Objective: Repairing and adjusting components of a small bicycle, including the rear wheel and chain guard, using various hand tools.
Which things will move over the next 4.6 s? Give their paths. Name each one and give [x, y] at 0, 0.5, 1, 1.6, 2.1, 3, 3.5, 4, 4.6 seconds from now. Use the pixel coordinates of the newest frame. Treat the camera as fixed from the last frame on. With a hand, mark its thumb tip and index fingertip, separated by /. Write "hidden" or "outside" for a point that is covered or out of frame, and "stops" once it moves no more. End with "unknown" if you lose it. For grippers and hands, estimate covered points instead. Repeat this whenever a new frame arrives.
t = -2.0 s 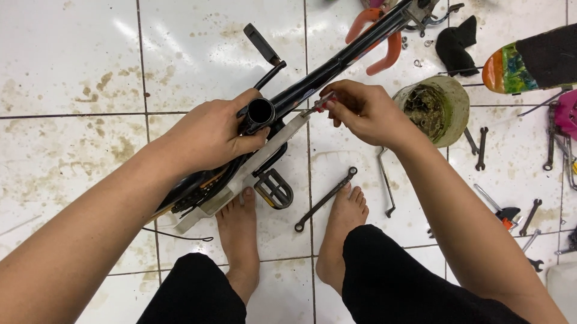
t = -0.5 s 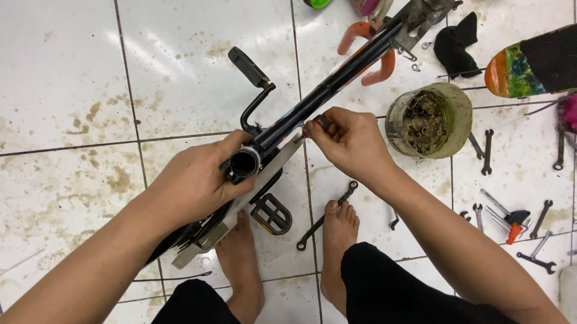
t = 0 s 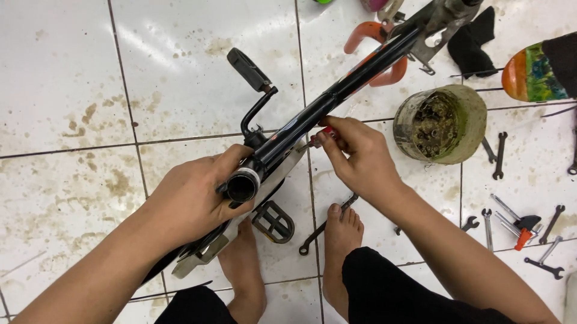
right hand: [325, 138]/[320, 122] [328, 150]/[321, 124] [326, 151]/[327, 123] [311, 149]/[319, 130] [319, 145]/[326, 119] [320, 147]/[325, 132] [321, 149]/[327, 124] [315, 149]/[325, 125] [322, 145]/[325, 126]

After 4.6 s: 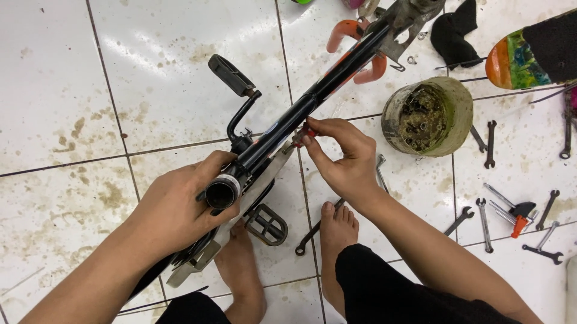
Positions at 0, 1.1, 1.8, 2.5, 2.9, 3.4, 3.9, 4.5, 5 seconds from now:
small red-handled screwdriver: [304, 136] [315, 149] [323, 214] [338, 200] [324, 145] [309, 137] [306, 139] [305, 139] [302, 140]
left hand: [232, 208]/[233, 159] [231, 209]/[235, 159] [242, 212]/[236, 167] [191, 254]/[195, 179] [125, 248]/[164, 192] [150, 226]/[164, 219] [146, 229]/[162, 224] [198, 217]/[208, 192] [128, 231]/[124, 204]
right hand: [306, 142]/[308, 123] [306, 149]/[309, 139] [328, 206]/[320, 196] [335, 191]/[332, 192] [324, 154]/[326, 127] [317, 140]/[317, 127] [313, 145]/[314, 128] [305, 140]/[310, 129] [307, 136]/[308, 121]

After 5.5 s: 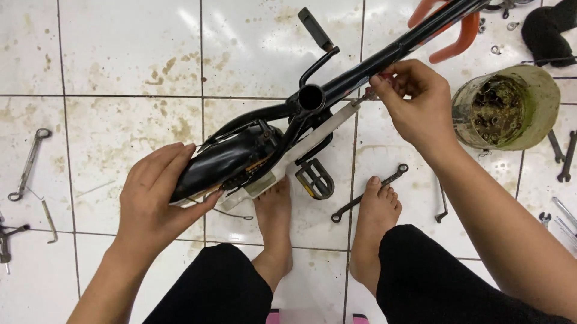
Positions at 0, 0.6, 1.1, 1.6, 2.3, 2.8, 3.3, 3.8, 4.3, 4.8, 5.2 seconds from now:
small red-handled screwdriver: [376, 87] [376, 80] [365, 78] [364, 80] [358, 82] [363, 82] [359, 82] stops
left hand: [216, 194]/[192, 147] [223, 191]/[180, 160] [207, 219]/[151, 142] [141, 194]/[162, 152] [137, 199]/[158, 154] stops
right hand: [376, 82]/[380, 76] [371, 86]/[387, 63] [368, 77]/[378, 62] [375, 75]/[382, 67] [358, 85]/[372, 63] [364, 78]/[379, 67] [360, 79]/[375, 65] [361, 79]/[375, 72] [363, 80]/[372, 65] stops

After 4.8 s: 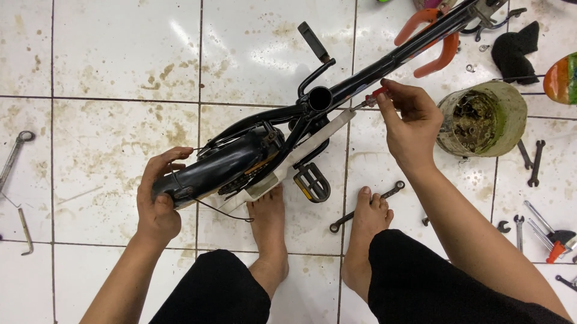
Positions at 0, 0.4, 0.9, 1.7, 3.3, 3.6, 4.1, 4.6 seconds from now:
small red-handled screwdriver: [372, 98] [371, 97] [373, 101] [371, 98] [372, 138] [374, 130] [367, 129] [367, 131]
white bicycle chain guard: [292, 157] [292, 157] [292, 157] [292, 157] [297, 167] [305, 164] [301, 166] [311, 161]
left hand: [162, 195]/[181, 152] [164, 193]/[180, 152] [161, 196]/[179, 154] [161, 194]/[179, 153] [302, 195]/[286, 172] [290, 224]/[307, 192] [320, 220]/[326, 183] [320, 221]/[324, 183]
right hand: [374, 97]/[386, 85] [375, 94]/[386, 84] [375, 99]/[388, 84] [375, 97]/[381, 81] [366, 145]/[346, 124] [352, 128]/[349, 131] [350, 131]/[349, 130] [345, 132]/[347, 132]

